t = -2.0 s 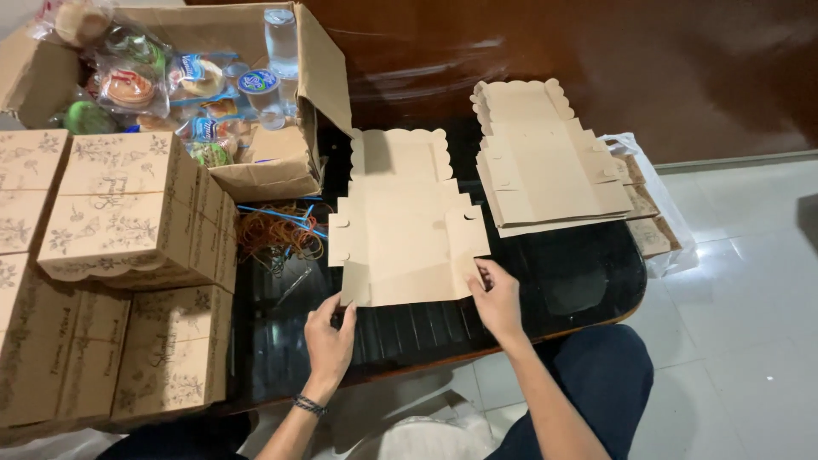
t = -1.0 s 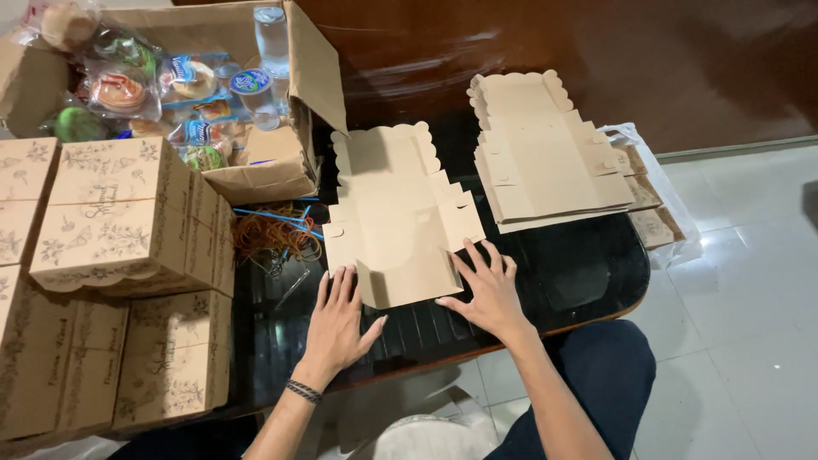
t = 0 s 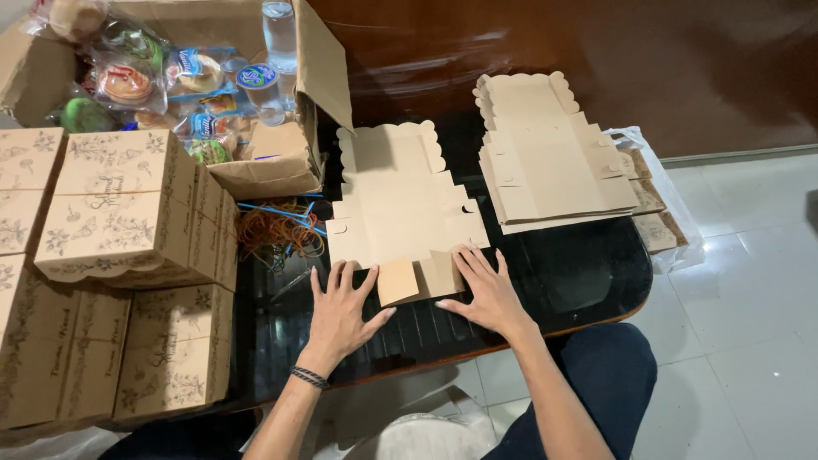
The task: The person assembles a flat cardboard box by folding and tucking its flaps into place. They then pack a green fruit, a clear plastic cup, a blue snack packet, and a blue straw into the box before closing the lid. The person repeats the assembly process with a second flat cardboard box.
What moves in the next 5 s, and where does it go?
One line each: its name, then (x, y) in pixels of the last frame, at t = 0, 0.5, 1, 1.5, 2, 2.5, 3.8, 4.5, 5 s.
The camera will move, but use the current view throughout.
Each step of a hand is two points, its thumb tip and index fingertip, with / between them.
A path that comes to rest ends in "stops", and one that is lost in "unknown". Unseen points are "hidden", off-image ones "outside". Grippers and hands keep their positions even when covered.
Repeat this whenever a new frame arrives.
brown cardboard box blank with scalloped lid: (403, 215) (404, 216) (405, 227) (404, 230) (404, 230) (404, 229) (400, 255) (400, 257) (398, 269)
left hand: (390, 309)/(376, 270) (385, 321)/(378, 289) (377, 318)/(377, 311) (382, 312)/(301, 273) (382, 310)/(332, 274) (379, 307)/(362, 273) (378, 365)/(361, 266) (380, 351)/(367, 293) (378, 364)/(368, 329)
right hand: (436, 306)/(454, 257) (449, 306)/(449, 273) (451, 300)/(447, 294) (441, 294)/(507, 246) (442, 296)/(476, 259) (442, 296)/(458, 258) (435, 342)/(441, 249) (438, 333)/(438, 275) (440, 336)/(443, 308)

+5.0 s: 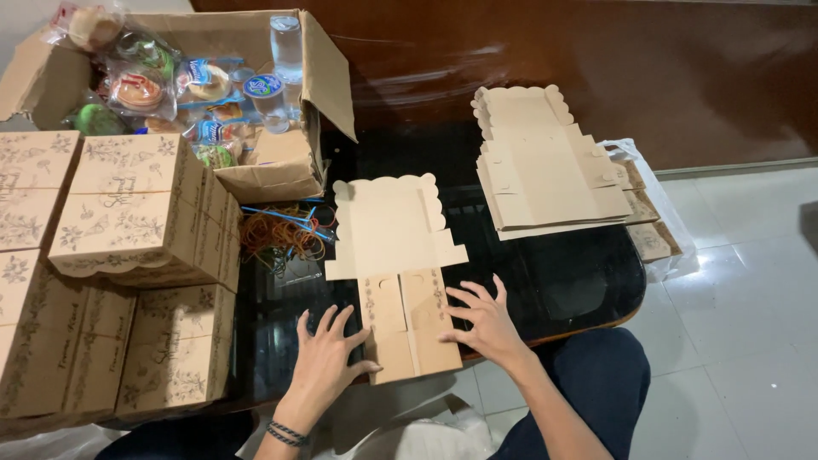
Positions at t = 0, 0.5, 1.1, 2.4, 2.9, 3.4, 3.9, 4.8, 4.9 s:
brown cardboard box blank with scalloped lid: (397, 273) (396, 276) (395, 281) (396, 304) (397, 303) (395, 303) (398, 327) stops
left hand: (377, 367)/(367, 332) (370, 325)/(366, 330) (373, 333)/(333, 289) (370, 364)/(354, 290) (368, 373)/(361, 275) (371, 363)/(359, 302) (364, 337)/(365, 344) (370, 332)/(339, 283) (369, 331)/(346, 286)
right hand: (438, 339)/(442, 312) (437, 307)/(440, 313) (433, 312)/(470, 261) (432, 344)/(431, 281) (428, 351)/(423, 264) (426, 341)/(427, 288) (428, 321)/(431, 318) (417, 319)/(443, 274) (417, 319)/(438, 274)

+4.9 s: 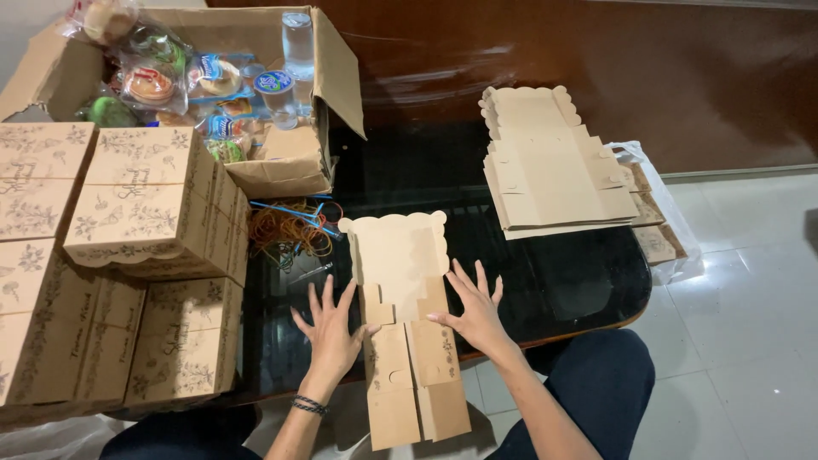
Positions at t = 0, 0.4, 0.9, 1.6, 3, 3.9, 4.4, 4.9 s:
brown cardboard box blank with scalloped lid: (406, 323) (406, 323) (405, 323) (406, 317) (404, 313) (409, 247) stops
left hand: (375, 328)/(353, 283) (380, 328)/(357, 278) (375, 333)/(362, 256) (373, 324)/(366, 254) (382, 431)/(382, 389) (377, 339)/(376, 294) (368, 340)/(357, 297) (376, 330)/(363, 298)
right hand: (424, 317)/(445, 273) (424, 319)/(438, 271) (424, 328)/(431, 252) (423, 319)/(429, 253) (458, 419)/(447, 384) (442, 372)/(443, 285) (431, 351)/(448, 290) (445, 329)/(470, 284)

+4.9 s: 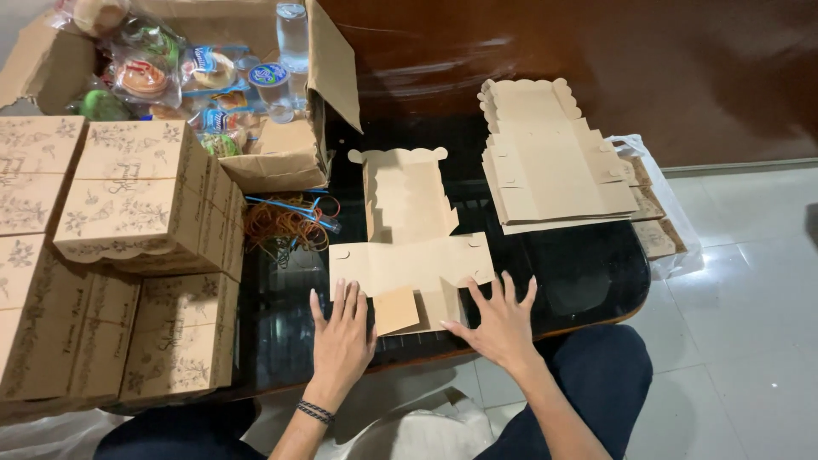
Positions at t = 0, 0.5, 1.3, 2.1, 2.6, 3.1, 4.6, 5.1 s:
left hand: (374, 325)/(361, 292) (370, 325)/(380, 299) (380, 304)/(381, 300) (379, 285)/(367, 293) (371, 289)/(382, 266) (376, 298)/(386, 276) (386, 307)/(390, 286) (383, 310)/(388, 289)
right hand: (444, 323)/(469, 279) (437, 345)/(451, 289) (469, 313)/(447, 292) (439, 279)/(458, 274) (439, 279)/(456, 265) (364, 339)/(377, 285) (447, 219)/(460, 202) (433, 207)/(440, 195)

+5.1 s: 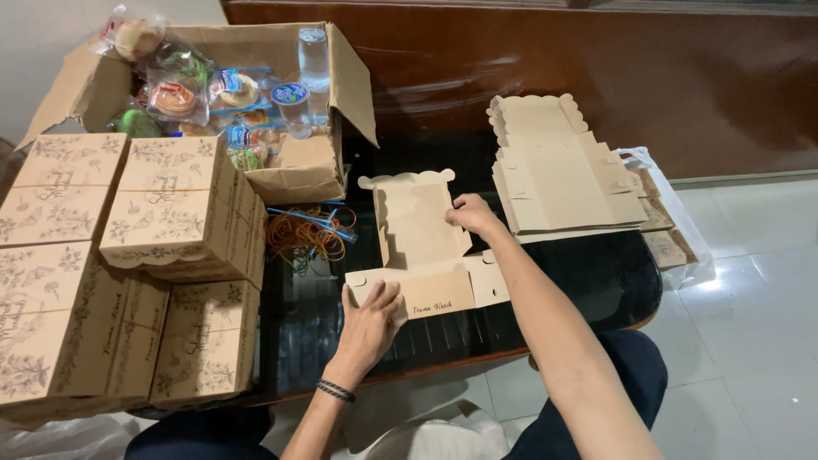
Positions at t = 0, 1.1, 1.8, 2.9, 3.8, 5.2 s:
brown cardboard box blank with scalloped lid: (422, 252) (422, 248) (420, 241) (425, 243) (436, 300) (429, 295)
left hand: (398, 321)/(402, 300) (404, 322)/(392, 302) (404, 323)/(398, 283) (405, 324)/(389, 283) (399, 316)/(405, 304) (391, 326)/(394, 302)
right hand: (445, 220)/(451, 208) (461, 227)/(454, 208) (444, 211)/(444, 215) (466, 244)/(475, 245) (491, 292)/(467, 266) (460, 333)/(459, 285)

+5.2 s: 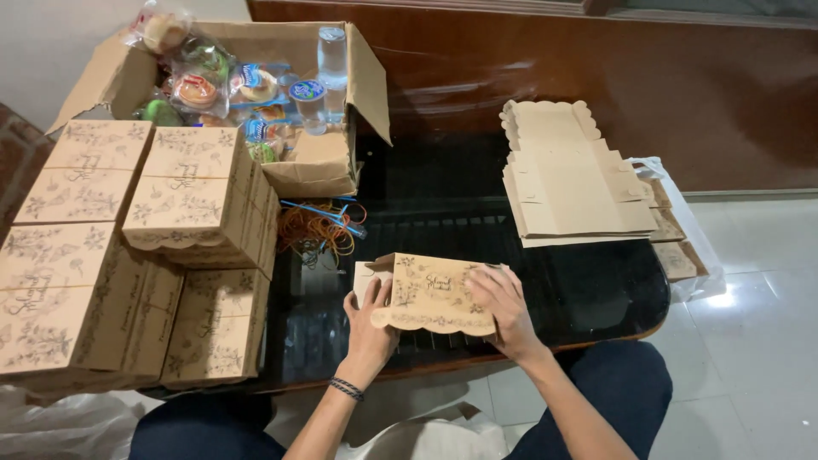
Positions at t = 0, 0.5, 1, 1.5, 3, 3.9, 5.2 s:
brown cardboard box blank with scalloped lid: (435, 291) (434, 307) (432, 312) (431, 307) (430, 306) (433, 302) (432, 286)
left hand: (395, 320)/(400, 297) (410, 318)/(406, 295) (405, 325)/(405, 286) (413, 327)/(402, 283) (404, 331)/(404, 289) (404, 338)/(404, 295) (416, 334)/(411, 312)
right hand: (464, 329)/(465, 282) (481, 348)/(467, 318) (454, 350)/(454, 312) (441, 310)/(451, 278) (428, 277)/(453, 253) (369, 283)/(378, 258) (494, 302)/(468, 282)

